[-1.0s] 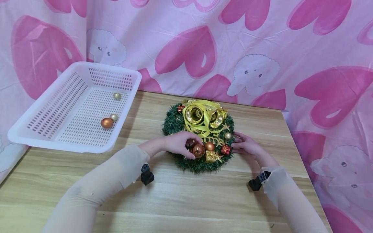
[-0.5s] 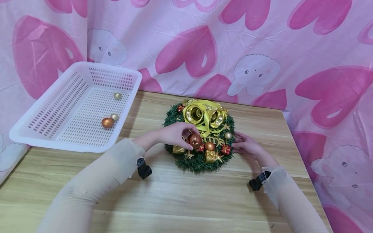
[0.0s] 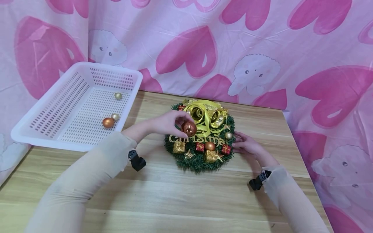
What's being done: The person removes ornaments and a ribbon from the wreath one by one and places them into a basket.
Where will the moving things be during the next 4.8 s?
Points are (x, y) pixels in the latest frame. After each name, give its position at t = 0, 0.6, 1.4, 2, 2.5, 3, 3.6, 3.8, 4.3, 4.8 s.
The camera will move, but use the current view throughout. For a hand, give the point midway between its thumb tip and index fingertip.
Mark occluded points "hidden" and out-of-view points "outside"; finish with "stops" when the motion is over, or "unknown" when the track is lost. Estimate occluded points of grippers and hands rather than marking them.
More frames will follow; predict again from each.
large shiny copper ball ornament: (189, 129) (174, 114) (150, 98) (124, 95) (107, 95) (106, 100) (107, 105) (86, 135) stops
left hand: (191, 131) (177, 115) (152, 99) (126, 93) (109, 95) (108, 100) (109, 104) (111, 104) (116, 99) (145, 99)

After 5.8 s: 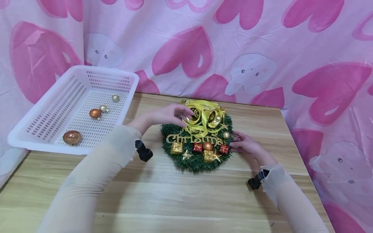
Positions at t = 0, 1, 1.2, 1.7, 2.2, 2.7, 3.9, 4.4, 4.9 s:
matte orange ball ornament: (208, 147) (208, 147) (208, 147) (208, 147) (209, 147) (210, 142) (204, 131) (195, 119) (186, 113)
left hand: (191, 121) (208, 140) (209, 143) (210, 147) (210, 149) (212, 145) (206, 133) (197, 121) (188, 115)

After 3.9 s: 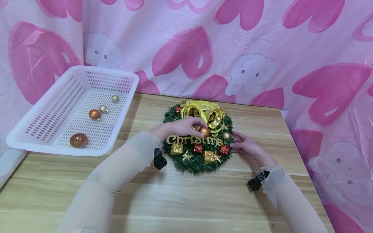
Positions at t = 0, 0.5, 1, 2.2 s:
matte orange ball ornament: (205, 132) (195, 119) (186, 114) (141, 92)
left hand: (207, 134) (197, 121) (188, 115) (141, 92)

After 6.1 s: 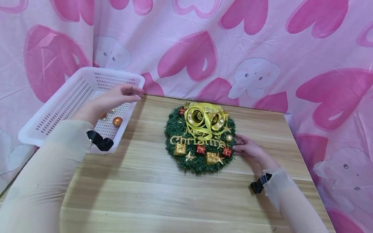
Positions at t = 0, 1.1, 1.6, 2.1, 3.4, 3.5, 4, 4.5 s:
left hand: (141, 95) (183, 104) (196, 111) (213, 120) (230, 137) (230, 139) (230, 142) (233, 140)

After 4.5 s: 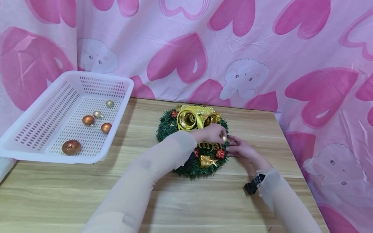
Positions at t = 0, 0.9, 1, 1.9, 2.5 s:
small gold ball ornament: (224, 138) (221, 131) (221, 131) (206, 117) (187, 105)
left hand: (226, 141) (225, 136) (224, 135) (210, 120) (190, 108)

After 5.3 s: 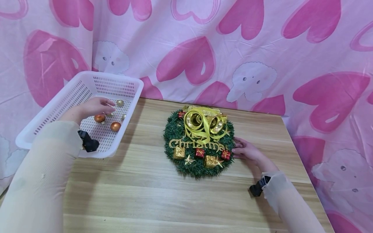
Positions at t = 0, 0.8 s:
left hand: (115, 108) (148, 94)

